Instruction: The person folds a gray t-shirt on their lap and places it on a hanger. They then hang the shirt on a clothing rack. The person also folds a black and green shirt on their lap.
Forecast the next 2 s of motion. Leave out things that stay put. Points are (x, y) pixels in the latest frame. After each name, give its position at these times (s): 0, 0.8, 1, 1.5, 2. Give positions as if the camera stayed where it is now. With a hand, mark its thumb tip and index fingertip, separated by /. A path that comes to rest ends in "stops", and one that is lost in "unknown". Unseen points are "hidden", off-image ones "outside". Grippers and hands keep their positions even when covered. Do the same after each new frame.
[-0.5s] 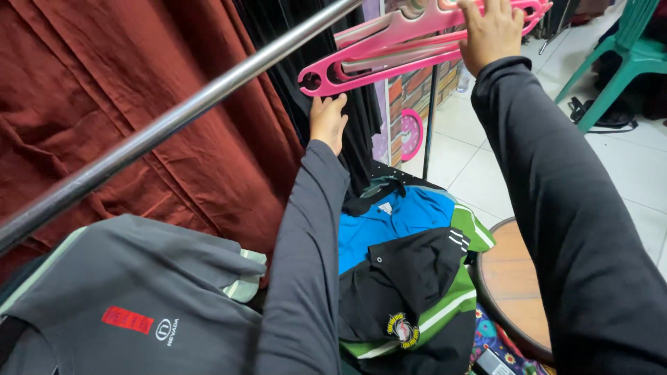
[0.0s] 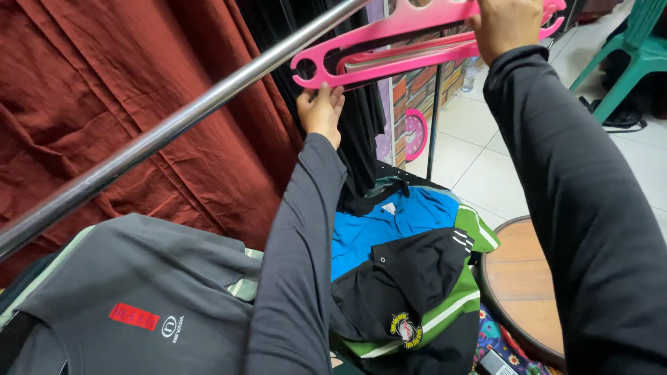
pink plastic hanger: (427, 37) (423, 235) (435, 262) (463, 292) (470, 300)
black and green polo shirt: (412, 300) (412, 300) (412, 300) (399, 308) (393, 312)
left hand: (323, 85)/(317, 85) (342, 261)/(342, 257) (370, 298)/(359, 290) (367, 317)/(353, 318) (356, 317)/(348, 321)
right hand: (475, 13)/outside (459, 226)/(449, 219) (466, 261)/(457, 253) (497, 297)/(485, 289) (506, 307)/(490, 296)

